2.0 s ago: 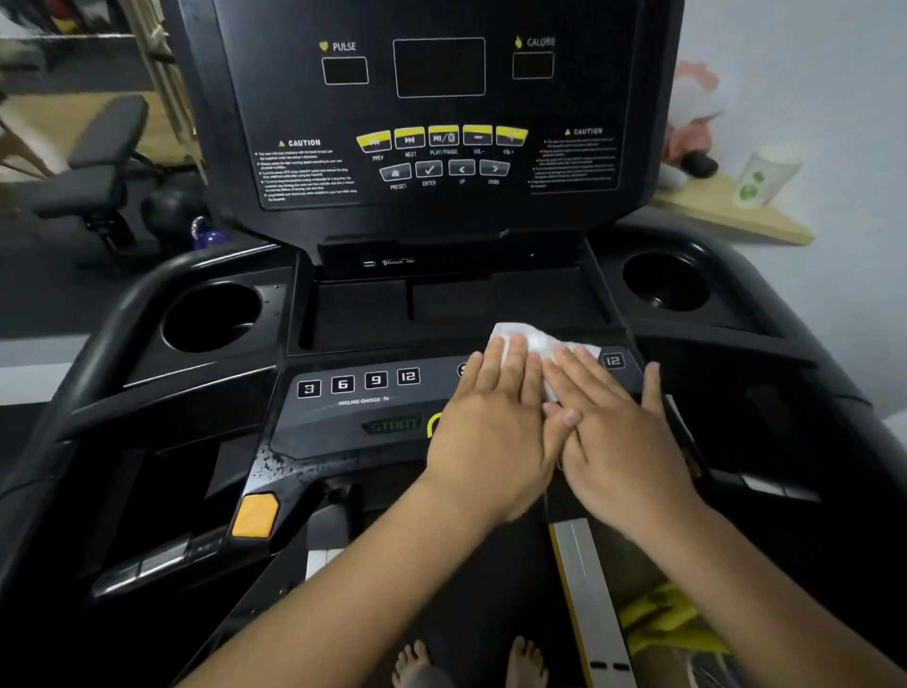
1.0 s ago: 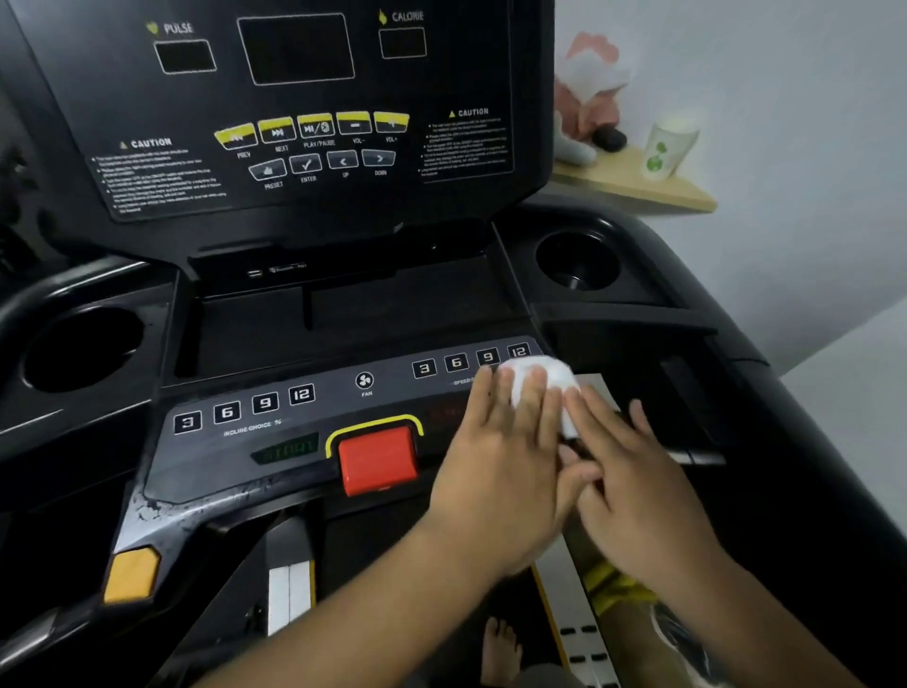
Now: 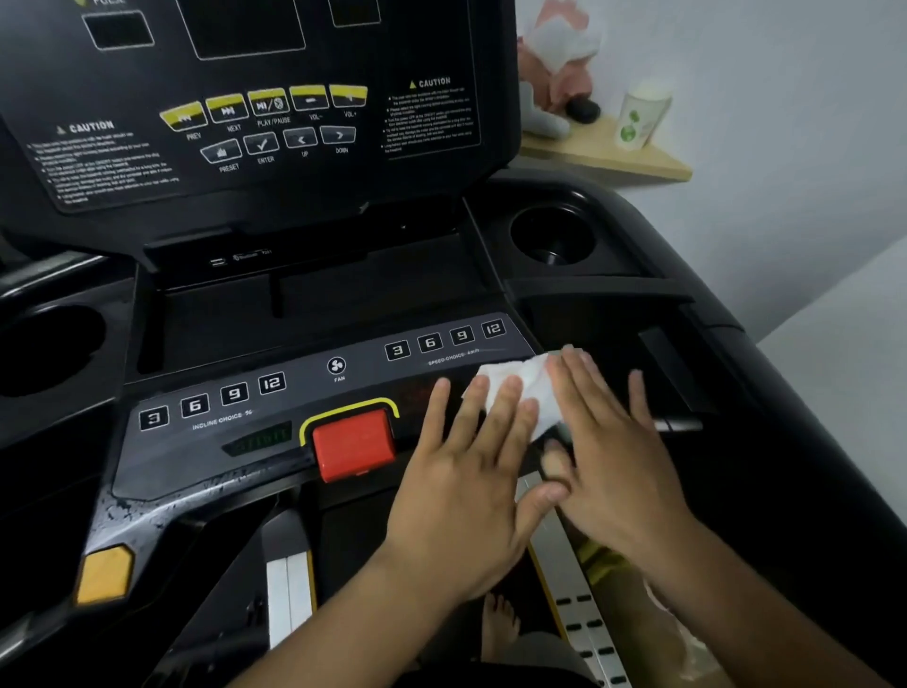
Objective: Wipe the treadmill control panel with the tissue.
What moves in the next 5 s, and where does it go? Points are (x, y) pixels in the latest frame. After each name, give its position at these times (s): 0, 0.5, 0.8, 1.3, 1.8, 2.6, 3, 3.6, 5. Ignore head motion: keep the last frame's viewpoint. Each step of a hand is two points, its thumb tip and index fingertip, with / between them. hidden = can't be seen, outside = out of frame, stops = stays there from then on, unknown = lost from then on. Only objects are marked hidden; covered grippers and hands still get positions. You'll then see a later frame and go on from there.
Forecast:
white tissue: (522, 389) (490, 385) (470, 377) (469, 394) (463, 358) (438, 341) (375, 331) (392, 347) (213, 413)
left hand: (555, 480)/(519, 413) (531, 464)/(491, 408) (508, 450)/(468, 398) (482, 458)/(441, 402) (493, 436)/(453, 388) (460, 411)/(426, 373) (409, 384)/(388, 355) (397, 391)/(374, 362) (199, 465)/(197, 431)
right hand: (546, 443)/(554, 356) (496, 491)/(513, 388) (476, 482)/(496, 367) (518, 491)/(505, 382) (490, 436)/(480, 362) (460, 376)/(470, 324) (410, 408)/(394, 344) (431, 386)/(432, 337) (283, 430)/(281, 372)

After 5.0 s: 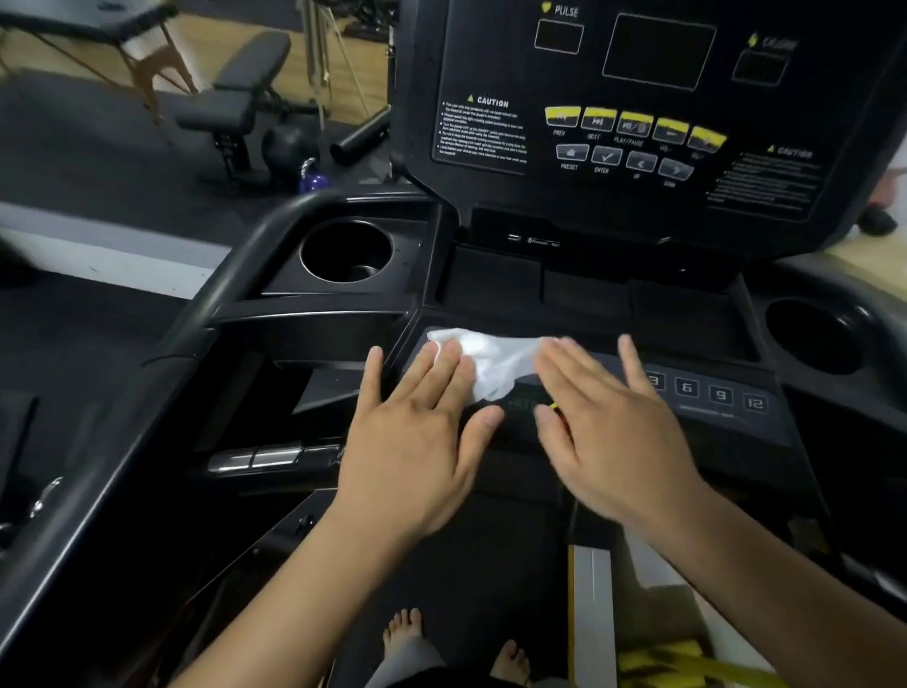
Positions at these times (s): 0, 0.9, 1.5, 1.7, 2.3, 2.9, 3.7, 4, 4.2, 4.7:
white tissue: (490, 360) (396, 351) (403, 375) (414, 381) (445, 377) (412, 403) (390, 379) (416, 322) (433, 366) (459, 378)
left hand: (490, 400)/(460, 368) (430, 410)/(400, 382) (378, 411)/(380, 398) (396, 425)/(398, 392) (422, 414)/(435, 374) (434, 468)/(405, 418) (412, 435)/(381, 378) (439, 366)/(405, 313) (462, 423)/(434, 376) (485, 440)/(458, 391)
right hand: (544, 403)/(543, 352) (436, 377)/(412, 324) (410, 418)/(405, 403) (417, 414)/(411, 384) (459, 362)/(440, 351) (452, 461)/(422, 406) (436, 442)/(410, 382) (451, 382)/(437, 327) (444, 456)/(434, 387) (460, 477)/(457, 396)

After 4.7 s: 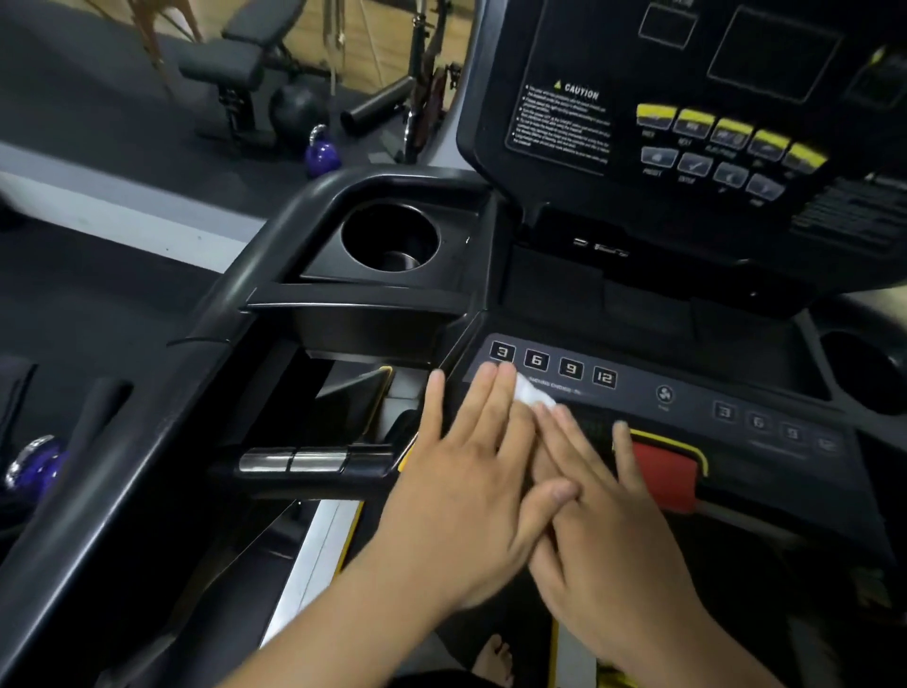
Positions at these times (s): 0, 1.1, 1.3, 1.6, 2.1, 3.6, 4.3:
white tissue: (529, 394) (460, 417) (518, 354) (505, 405) (544, 412) (850, 425) (782, 485)
left hand: (566, 469)/(521, 406) (487, 495)/(459, 438) (541, 421)/(514, 351) (522, 469)/(497, 420) (543, 485)/(512, 428) (877, 507)/(870, 421) (742, 574)/(745, 495)
right hand: (525, 502)/(522, 412) (486, 523)/(468, 438) (540, 430)/(527, 365) (519, 518)/(501, 443) (574, 518)/(552, 429) (858, 492)/(860, 440) (798, 543)/(783, 489)

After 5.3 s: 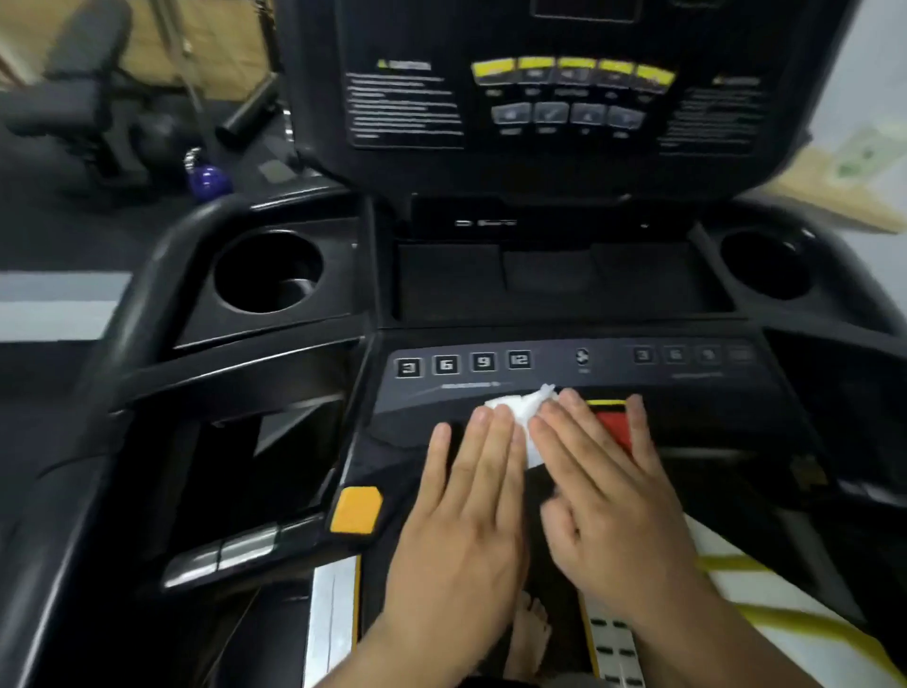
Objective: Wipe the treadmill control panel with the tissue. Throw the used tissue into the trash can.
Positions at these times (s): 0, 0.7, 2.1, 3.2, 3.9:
white tissue: (524, 417) (825, 438) (824, 563) hidden hidden
left hand: (504, 509)/(499, 431) (772, 479)/(820, 423) (770, 572)/(811, 519) unknown
right hand: (568, 482)/(538, 414) (796, 496)/(820, 440) (858, 573)/outside unknown

